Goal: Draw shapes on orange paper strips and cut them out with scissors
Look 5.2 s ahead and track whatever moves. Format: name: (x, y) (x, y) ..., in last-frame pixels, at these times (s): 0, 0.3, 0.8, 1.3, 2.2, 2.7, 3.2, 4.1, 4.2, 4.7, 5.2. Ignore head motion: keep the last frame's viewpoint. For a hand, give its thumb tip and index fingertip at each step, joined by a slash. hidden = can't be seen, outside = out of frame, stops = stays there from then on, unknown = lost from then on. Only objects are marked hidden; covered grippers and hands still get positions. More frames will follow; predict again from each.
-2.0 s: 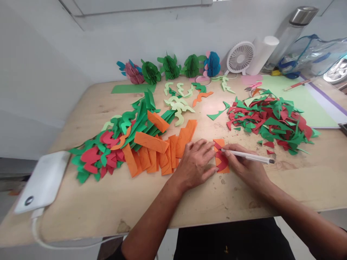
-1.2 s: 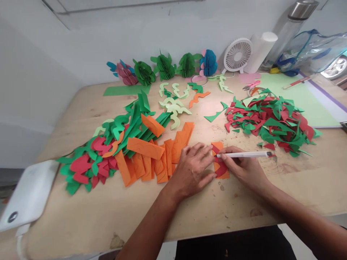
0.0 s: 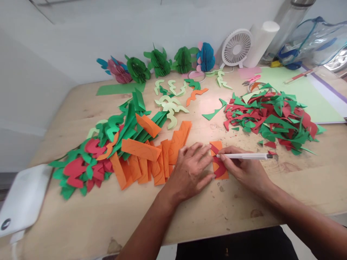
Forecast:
white pen: (245, 156) (247, 156) (247, 155) (244, 154) (245, 193) (244, 193) (244, 191) (245, 193) (245, 192) (252, 174) (247, 173)
right hand: (222, 155)/(219, 159) (223, 155)/(220, 158) (223, 154)/(221, 159) (221, 153)/(218, 155) (226, 176)/(218, 168) (228, 177)/(219, 169) (227, 177)/(219, 169) (228, 176)/(218, 171) (228, 177)/(218, 171) (225, 169)/(221, 168) (222, 169)/(219, 168)

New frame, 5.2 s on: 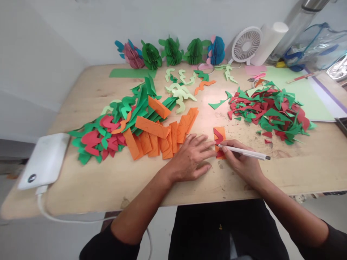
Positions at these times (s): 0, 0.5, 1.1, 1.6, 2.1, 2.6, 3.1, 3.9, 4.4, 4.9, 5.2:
white pen: (244, 152) (244, 152) (247, 154) (249, 156) (250, 157) (251, 158) (249, 159) (245, 164) (242, 167) (248, 151) (246, 149)
right hand: (223, 147)/(220, 148) (223, 148)/(220, 148) (226, 150)/(223, 150) (226, 151)/(225, 151) (228, 152)/(226, 153) (227, 153)/(226, 153) (226, 154)/(224, 155) (227, 156)/(220, 151) (227, 157)/(219, 153) (226, 150)/(224, 153) (225, 149)/(223, 153)

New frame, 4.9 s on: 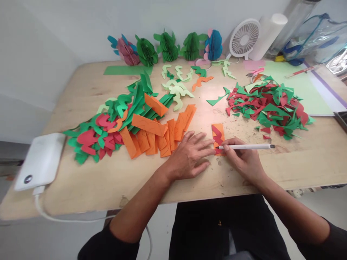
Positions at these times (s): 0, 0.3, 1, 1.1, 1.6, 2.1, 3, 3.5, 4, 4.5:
white pen: (247, 147) (244, 145) (245, 146) (246, 146) (247, 146) (244, 165) (246, 161) (254, 157) (225, 106) (225, 106)
left hand: (208, 163)/(217, 154) (208, 163)/(217, 154) (208, 163)/(217, 154) (208, 163)/(217, 154) (207, 163)/(218, 154) (208, 163)/(216, 154) (217, 143)/(216, 139) (215, 146)/(215, 145) (211, 146)/(211, 143) (209, 145)/(207, 138)
right hand: (224, 146)/(222, 149) (223, 146)/(221, 150) (224, 146)/(222, 150) (225, 146)/(223, 150) (224, 145)/(223, 150) (230, 151)/(222, 145) (235, 150)/(227, 143) (242, 147)/(236, 139) (230, 122)/(223, 118) (252, 103)/(246, 98)

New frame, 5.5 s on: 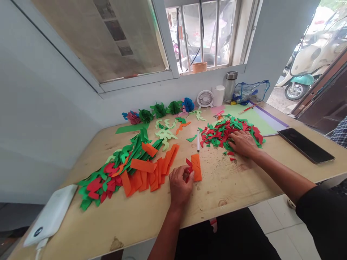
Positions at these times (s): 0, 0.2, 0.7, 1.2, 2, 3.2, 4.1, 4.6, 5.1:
red paper template: (189, 167) (189, 166) (189, 163) (188, 164) (187, 166) (185, 186) stops
left hand: (192, 172)/(192, 169) (191, 172)/(191, 169) (191, 172)/(192, 170) (191, 171)/(192, 171) (191, 172)/(193, 172) (211, 189)/(215, 190) (196, 174)/(193, 171) (196, 172)/(193, 170) (198, 174)/(198, 165)
right hand: (229, 142)/(229, 139) (232, 137)/(231, 134) (222, 136)/(219, 136) (221, 134)/(220, 136) (224, 124)/(223, 127) (214, 192)/(212, 189) (218, 188)/(215, 185) (218, 188)/(215, 187) (221, 189)/(216, 185)

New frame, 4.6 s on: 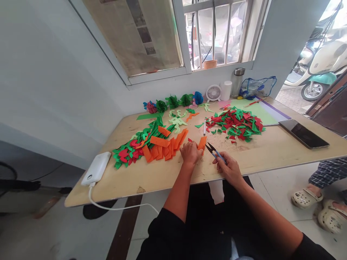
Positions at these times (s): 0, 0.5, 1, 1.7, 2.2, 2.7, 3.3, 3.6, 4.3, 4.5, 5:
orange paper strip: (202, 144) (204, 143) (198, 142) (196, 140) (191, 121) (186, 123) (185, 123) (187, 124) stops
blue-handled scissors: (216, 152) (216, 151) (219, 146) (214, 136) (210, 129) (202, 132) stops
left hand: (200, 150)/(198, 149) (202, 150)/(201, 144) (204, 149)/(199, 149) (205, 146)/(204, 148) (198, 122)/(197, 126) (194, 123)/(193, 127) (192, 123)/(192, 126) (194, 123)/(195, 126) stops
right hand: (216, 156)/(214, 158) (218, 157)/(215, 157) (216, 151)/(215, 150) (206, 140)/(212, 146) (211, 124)/(206, 132) (202, 128)/(199, 135) (200, 128)/(198, 134) (200, 128)/(198, 135) (200, 128)/(200, 137) (200, 128)/(200, 137) (201, 129)/(202, 140)

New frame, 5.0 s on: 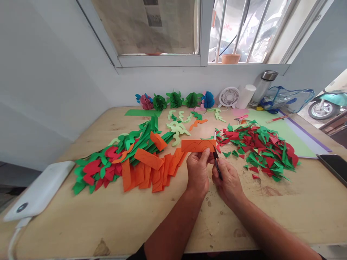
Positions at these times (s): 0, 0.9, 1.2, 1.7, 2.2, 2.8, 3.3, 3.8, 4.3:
right hand: (219, 158)/(217, 173) (218, 159)/(213, 167) (217, 159)/(212, 168) (218, 159)/(213, 169) (218, 159)/(211, 165) (217, 159)/(212, 167) (219, 159)/(215, 170) (218, 159)/(214, 169) (217, 160)/(212, 167)

